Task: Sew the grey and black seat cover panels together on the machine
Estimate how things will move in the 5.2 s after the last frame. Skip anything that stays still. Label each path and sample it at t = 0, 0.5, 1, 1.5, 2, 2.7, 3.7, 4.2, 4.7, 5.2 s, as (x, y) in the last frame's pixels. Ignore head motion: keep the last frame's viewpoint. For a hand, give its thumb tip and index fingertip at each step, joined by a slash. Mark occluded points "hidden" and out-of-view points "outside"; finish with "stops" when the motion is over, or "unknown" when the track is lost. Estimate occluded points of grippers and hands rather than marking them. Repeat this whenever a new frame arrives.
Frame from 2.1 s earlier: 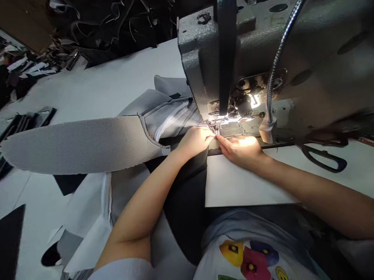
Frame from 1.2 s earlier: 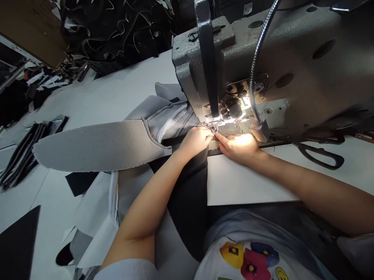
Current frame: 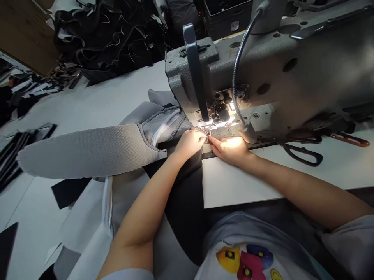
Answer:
grey and black seat cover: (157, 162) (153, 165) (167, 129) (157, 156) (148, 183) (132, 182) (100, 182) (93, 187) (85, 195) (91, 180)
left hand: (203, 137)/(205, 143) (202, 137)/(205, 142) (201, 136)/(203, 139) (203, 134)/(205, 133) (191, 160)/(194, 164) (172, 151)/(177, 145) unknown
right hand: (214, 145)/(211, 137) (214, 145)/(211, 137) (216, 145)/(218, 147) (216, 149)/(214, 149) (198, 146)/(200, 144) (199, 159)/(194, 160) (124, 182)/(107, 148) unknown

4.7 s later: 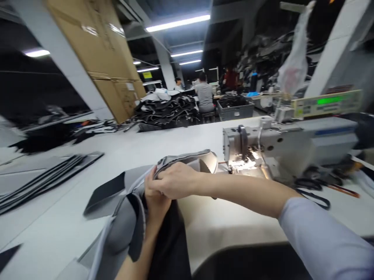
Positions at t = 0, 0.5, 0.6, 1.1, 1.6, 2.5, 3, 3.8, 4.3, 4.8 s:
grey and black seat cover: (146, 204) (142, 197) (140, 198) (125, 219) (118, 220) (158, 214) (158, 211) (159, 210) (150, 204) (146, 199)
right hand: (160, 186)/(151, 183) (187, 168)/(173, 159) (191, 167)/(182, 164) (183, 174)/(175, 174) (171, 177)/(164, 178) (171, 159)/(180, 160) (172, 157)/(180, 161) (167, 156)/(176, 159) (138, 158)/(150, 158) (160, 189)/(152, 178)

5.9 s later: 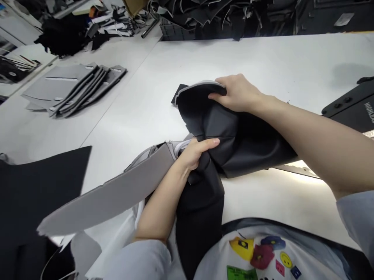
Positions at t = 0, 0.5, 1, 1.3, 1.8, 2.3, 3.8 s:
grey and black seat cover: (196, 159) (198, 160) (199, 161) (199, 160) (200, 161) (201, 160) (203, 162)
left hand: (221, 142)/(221, 135) (226, 147)/(222, 131) (225, 152)/(224, 136) (227, 148)/(225, 135) (225, 150)/(223, 141) (226, 142)/(227, 136) (231, 153)/(230, 137)
right hand: (208, 97)/(210, 96) (218, 99)/(220, 100) (216, 104)/(220, 105) (219, 105)/(223, 107) (219, 106)/(228, 107) (231, 102)/(241, 105) (217, 111)/(219, 114)

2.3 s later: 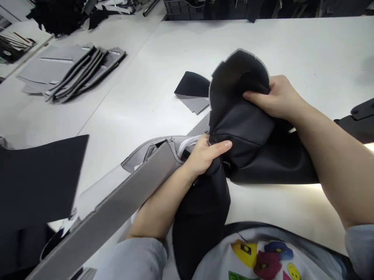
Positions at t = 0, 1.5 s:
left hand: (235, 143)/(236, 134) (239, 155)/(237, 136)
right hand: (243, 96)/(254, 99) (225, 105)/(226, 108)

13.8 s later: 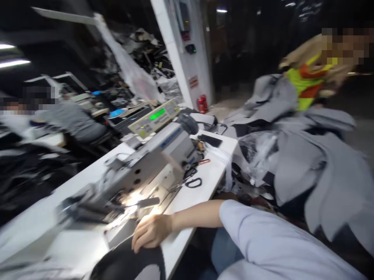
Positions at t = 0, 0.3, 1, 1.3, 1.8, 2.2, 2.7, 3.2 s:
grey and black seat cover: (88, 253) outside outside outside outside outside outside outside
right hand: (139, 247)/(137, 254) outside (131, 273)/(112, 269) (132, 273)/(112, 272) (134, 270)/(114, 271) stops

